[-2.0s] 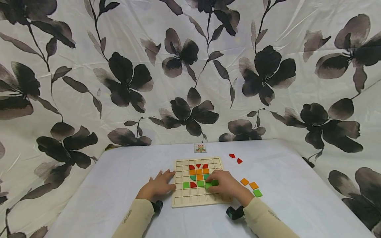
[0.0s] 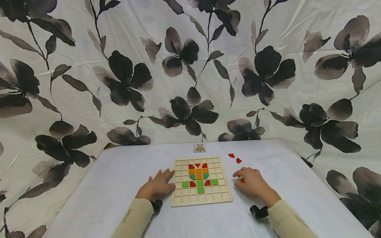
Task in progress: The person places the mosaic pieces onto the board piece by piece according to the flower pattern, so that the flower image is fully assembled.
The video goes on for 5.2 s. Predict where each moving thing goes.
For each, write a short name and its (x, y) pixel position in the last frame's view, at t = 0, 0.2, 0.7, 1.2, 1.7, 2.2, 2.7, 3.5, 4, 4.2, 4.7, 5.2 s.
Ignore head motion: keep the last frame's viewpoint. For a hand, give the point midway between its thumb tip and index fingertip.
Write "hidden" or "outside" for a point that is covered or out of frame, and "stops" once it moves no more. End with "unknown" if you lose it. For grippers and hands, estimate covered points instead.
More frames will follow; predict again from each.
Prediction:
orange square mosaic tile: (243, 181) (244, 181) (244, 180) (238, 181) (220, 185) (209, 189) stops
orange square mosaic tile: (253, 185) (253, 185) (253, 185) (253, 185) (253, 185) (253, 185) (253, 185) (253, 184) (253, 184) (253, 183) (251, 181) (228, 178)
right hand: (228, 180) (233, 180) (236, 180) (230, 181) (212, 184) (203, 189) (202, 190) (220, 181) (242, 180) (245, 182) (241, 182) (220, 179)

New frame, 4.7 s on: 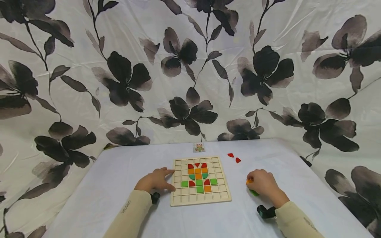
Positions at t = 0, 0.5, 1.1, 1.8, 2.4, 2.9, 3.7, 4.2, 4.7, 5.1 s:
orange square mosaic tile: (250, 180) (227, 177) (204, 183) (192, 190) stops
red quarter-circle mosaic tile: (238, 160) (238, 160) (238, 160) (238, 160) (238, 160) (238, 160) (237, 160) (236, 160) (238, 164) (232, 170)
right hand: (241, 182) (219, 179) (196, 183) (186, 191) (185, 191) (196, 177) (225, 160) (231, 161) (232, 163) (226, 171)

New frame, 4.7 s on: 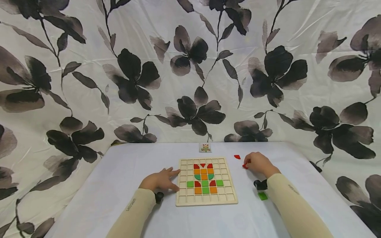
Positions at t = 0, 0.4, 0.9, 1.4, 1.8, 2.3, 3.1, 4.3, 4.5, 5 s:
red quarter-circle mosaic tile: (245, 166) (239, 172) (228, 188) (222, 190) stops
red quarter-circle mosaic tile: (237, 157) (237, 157) (237, 157) (237, 157) (237, 157) (237, 157) (237, 157) (228, 161) (221, 162) (199, 176)
right hand: (239, 165) (233, 172) (221, 189) (216, 192) (214, 191) (215, 187) (230, 159) (220, 162) (213, 164) (193, 178)

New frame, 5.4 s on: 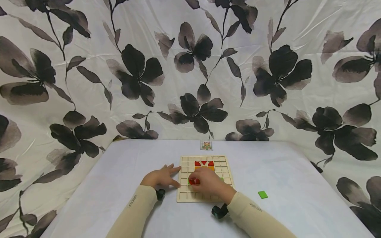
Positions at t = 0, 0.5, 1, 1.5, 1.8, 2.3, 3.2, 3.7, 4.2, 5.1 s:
green square mosaic tile: (263, 194) (263, 194) (263, 194) (263, 194) (263, 194) (263, 194) (254, 192) (223, 192) (209, 194) hidden
right hand: (185, 182) (184, 186) (185, 187) (194, 182) (212, 179) (246, 186) (246, 192) (216, 191) (203, 195) unknown

